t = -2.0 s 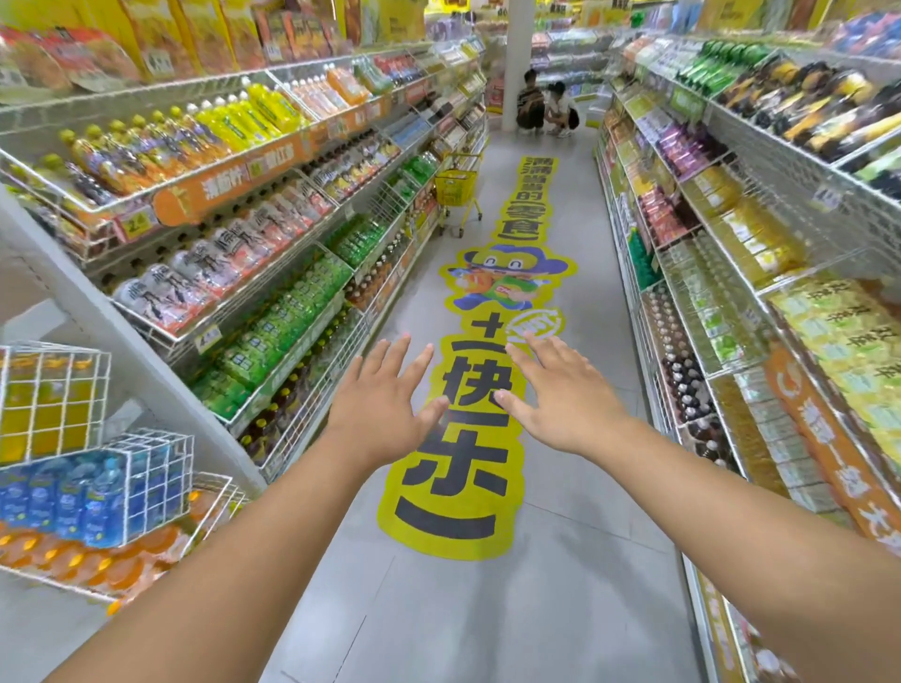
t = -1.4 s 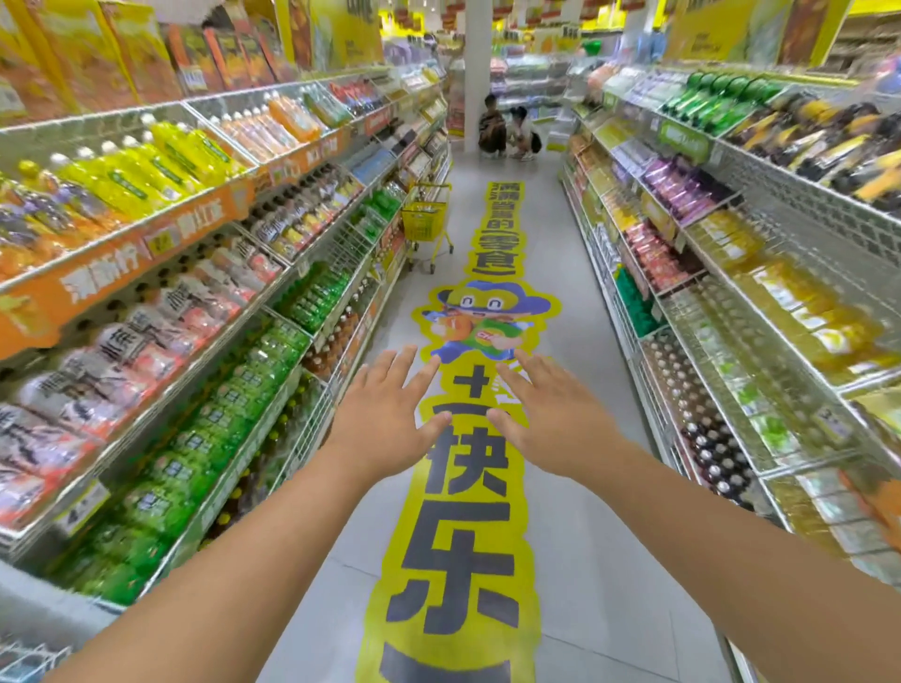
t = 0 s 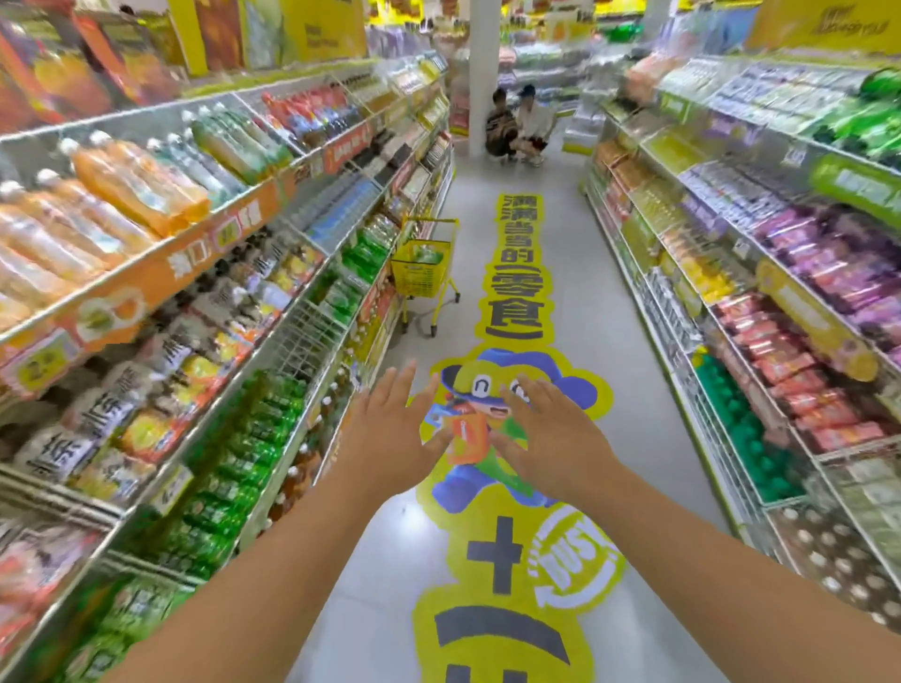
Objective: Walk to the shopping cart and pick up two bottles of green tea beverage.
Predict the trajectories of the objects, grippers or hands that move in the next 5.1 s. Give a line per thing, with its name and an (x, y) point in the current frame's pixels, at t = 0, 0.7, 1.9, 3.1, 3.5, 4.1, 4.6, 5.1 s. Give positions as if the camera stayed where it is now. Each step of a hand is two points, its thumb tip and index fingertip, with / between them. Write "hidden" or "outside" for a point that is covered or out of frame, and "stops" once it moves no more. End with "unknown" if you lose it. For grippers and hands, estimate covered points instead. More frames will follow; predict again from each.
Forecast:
left hand: (450, 427)/(433, 372) (481, 250)/(468, 225) (470, 170)/(461, 158) (429, 163)/(418, 157) (419, 176)/(406, 172) (420, 220)/(406, 221) (425, 250)/(411, 251) (422, 263)/(409, 269)
right hand: (495, 443)/(510, 399) (500, 250)/(503, 229) (476, 171)/(477, 162) (438, 160)/(433, 155) (428, 175)/(418, 173) (425, 220)/(415, 221) (427, 251)/(417, 251) (427, 266)/(426, 267)

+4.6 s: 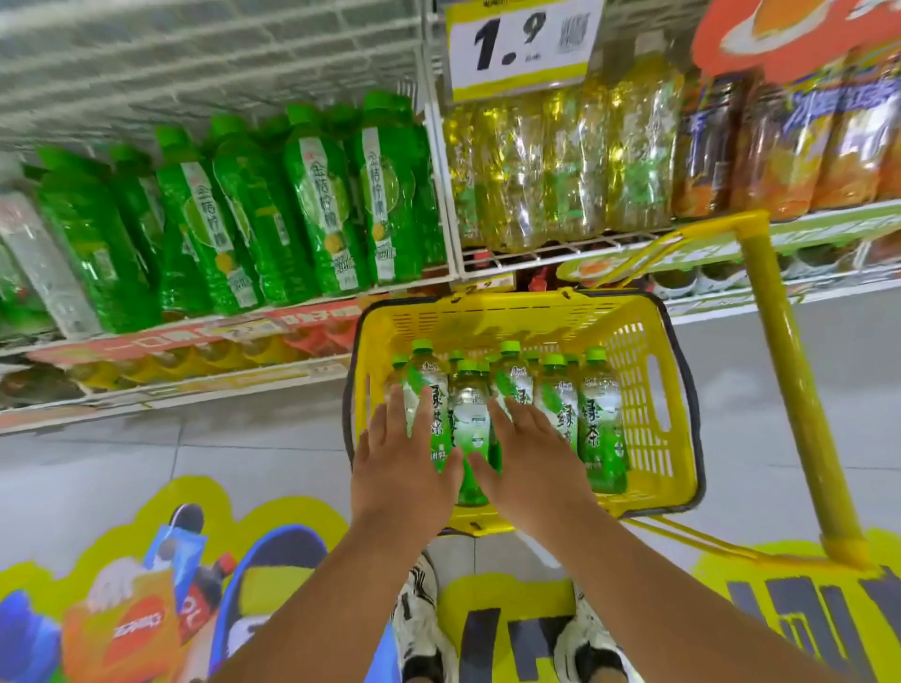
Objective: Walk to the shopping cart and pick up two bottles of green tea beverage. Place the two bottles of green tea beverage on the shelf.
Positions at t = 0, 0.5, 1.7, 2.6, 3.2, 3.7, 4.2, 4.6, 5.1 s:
green tea bottle: (425, 401) (429, 402) (407, 394) hidden hidden hidden hidden hidden hidden
green tea bottle: (514, 401) (511, 407) (486, 402) hidden hidden hidden hidden hidden hidden
left hand: (457, 442)/(422, 379) (456, 428)/(402, 387) (431, 404)/(408, 393) unknown
right hand: (470, 448)/(494, 389) (462, 445)/(481, 435) (471, 412)/(484, 397) unknown

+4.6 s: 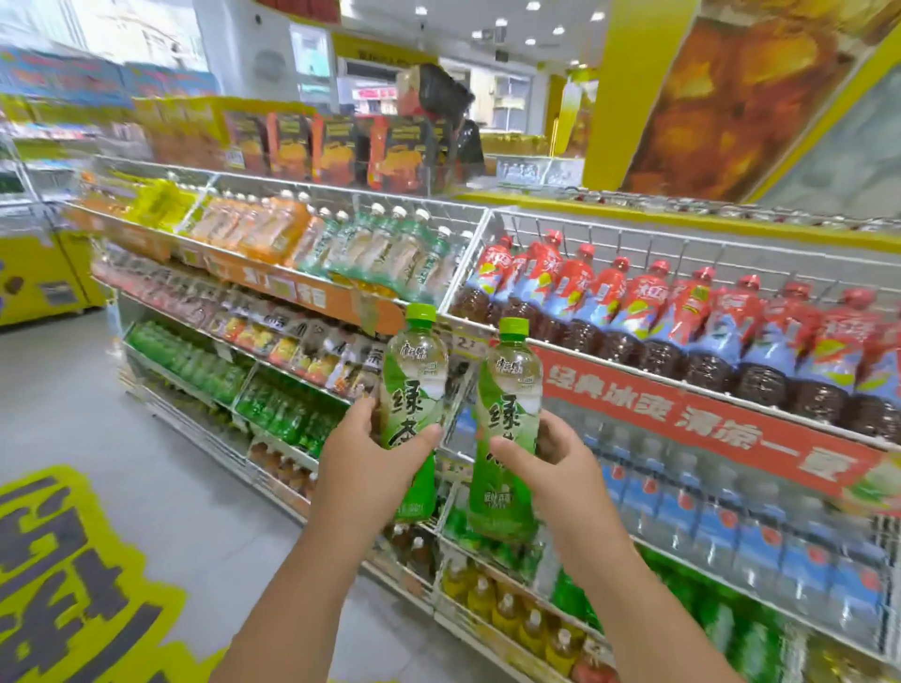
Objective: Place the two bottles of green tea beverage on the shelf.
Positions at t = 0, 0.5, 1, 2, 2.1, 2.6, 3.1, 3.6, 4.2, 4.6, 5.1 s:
green tea bottle: (415, 413) (324, 345) (317, 308) (308, 409) (311, 422) (349, 456) (381, 454) (396, 459) (401, 461) (403, 463) (397, 458)
green tea bottle: (507, 430) (394, 354) (364, 319) (327, 424) (332, 445) (371, 474) (404, 463) (409, 466) (415, 469) (418, 471) (410, 465)
left hand: (437, 419)/(377, 385) (344, 352)/(312, 334) (338, 327)/(323, 309) (313, 431)/(314, 421) (316, 444)/(316, 434) (356, 474)/(356, 464) (390, 463)/(384, 460) (407, 468)/(396, 464) (408, 471)/(397, 470) (408, 472)/(397, 469) (393, 478)/(396, 457)
right hand: (485, 443)/(505, 406) (385, 366)/(403, 343) (361, 335)/(380, 321) (323, 449)/(341, 433) (323, 468)/(344, 455) (367, 491)/(381, 483) (401, 467)/(413, 466) (409, 473)/(415, 470) (413, 477)/(421, 473) (415, 477)/(427, 476) (407, 481)/(431, 470)

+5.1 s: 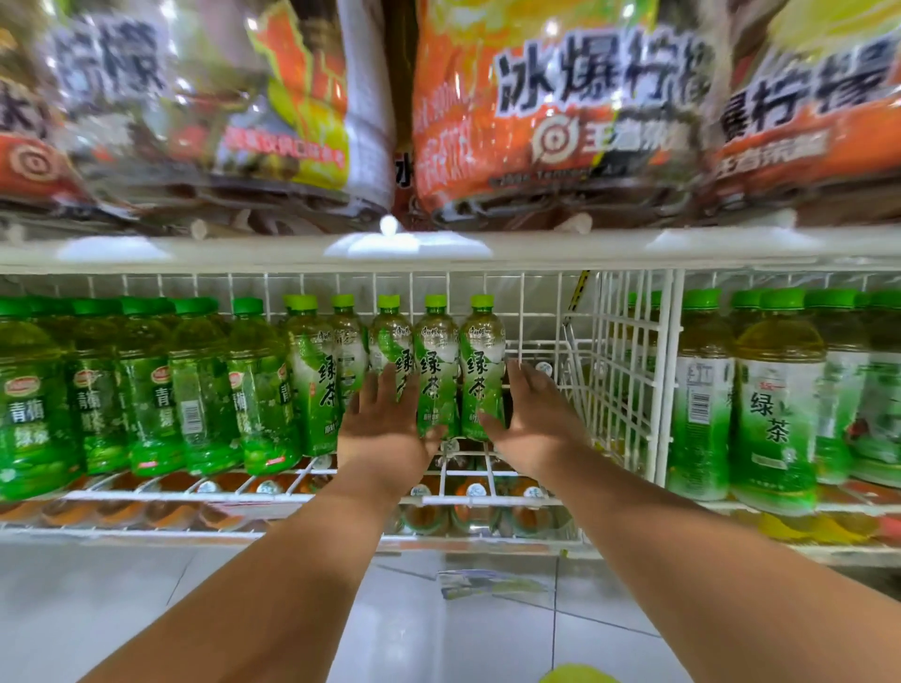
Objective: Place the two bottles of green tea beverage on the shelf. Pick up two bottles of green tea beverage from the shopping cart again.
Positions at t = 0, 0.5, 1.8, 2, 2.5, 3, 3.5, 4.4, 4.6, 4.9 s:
right hand: (481, 407)/(515, 352) (478, 425)/(506, 354) unknown

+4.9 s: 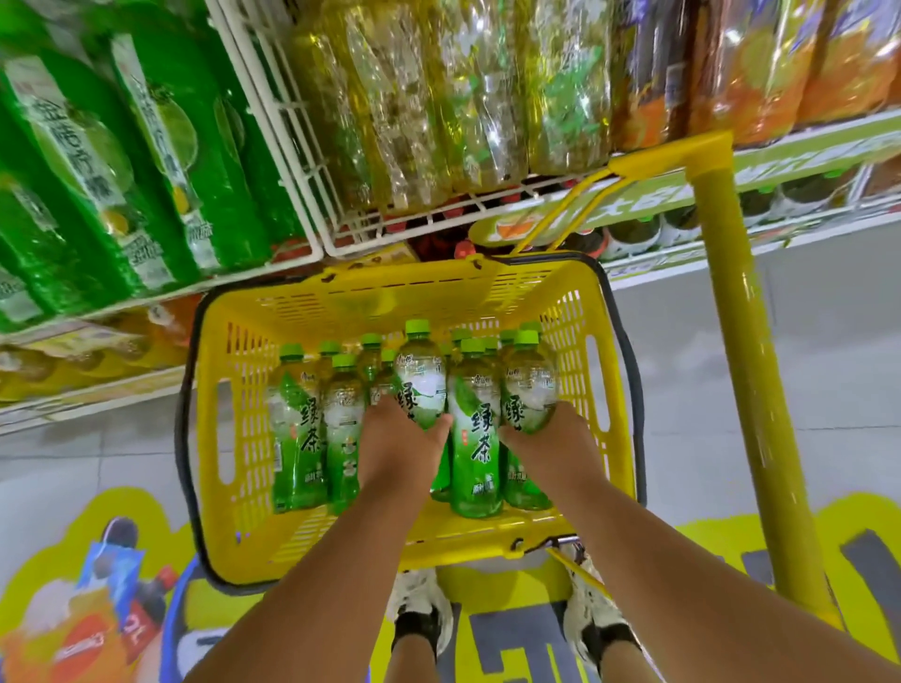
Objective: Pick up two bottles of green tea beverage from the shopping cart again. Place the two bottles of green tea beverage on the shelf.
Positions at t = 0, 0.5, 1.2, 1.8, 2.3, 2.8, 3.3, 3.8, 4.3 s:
right hand: (500, 428)/(533, 419) (507, 422)/(527, 419) (730, 372)/(759, 259) unknown

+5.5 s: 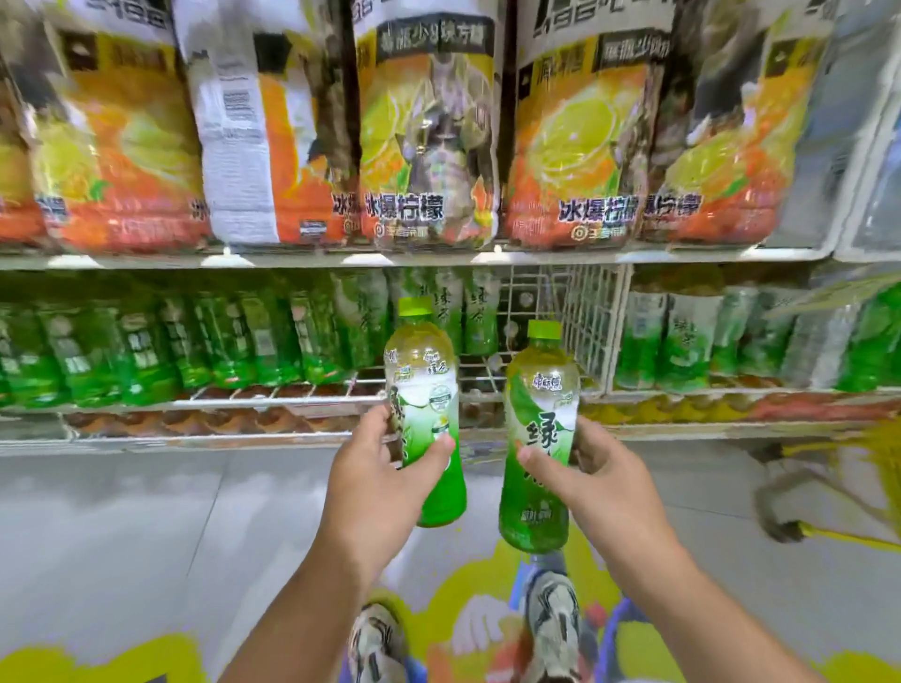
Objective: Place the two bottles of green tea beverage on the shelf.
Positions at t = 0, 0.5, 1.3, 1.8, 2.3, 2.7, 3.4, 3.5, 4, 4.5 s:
green tea bottle: (424, 411) (453, 342) (449, 316) (456, 309) (469, 317) (496, 315) (545, 303) (549, 301) stops
green tea bottle: (539, 435) (536, 342) (520, 303) (521, 299) (533, 297) stops
left hand: (451, 440)/(430, 405) (467, 367)/(451, 356) (465, 322)/(423, 300) (470, 319)/(435, 297) (482, 331)/(447, 307) (487, 342)/(451, 287) (464, 351)/(436, 298) stops
right hand: (523, 453)/(530, 423) (517, 350)/(533, 349) (503, 307)/(520, 296) (507, 305)/(534, 289) (470, 305)/(467, 301) (482, 317)/(489, 295) (529, 304)/(544, 294) (532, 302)/(547, 294) (536, 301)/(570, 285) (531, 304)/(575, 287)

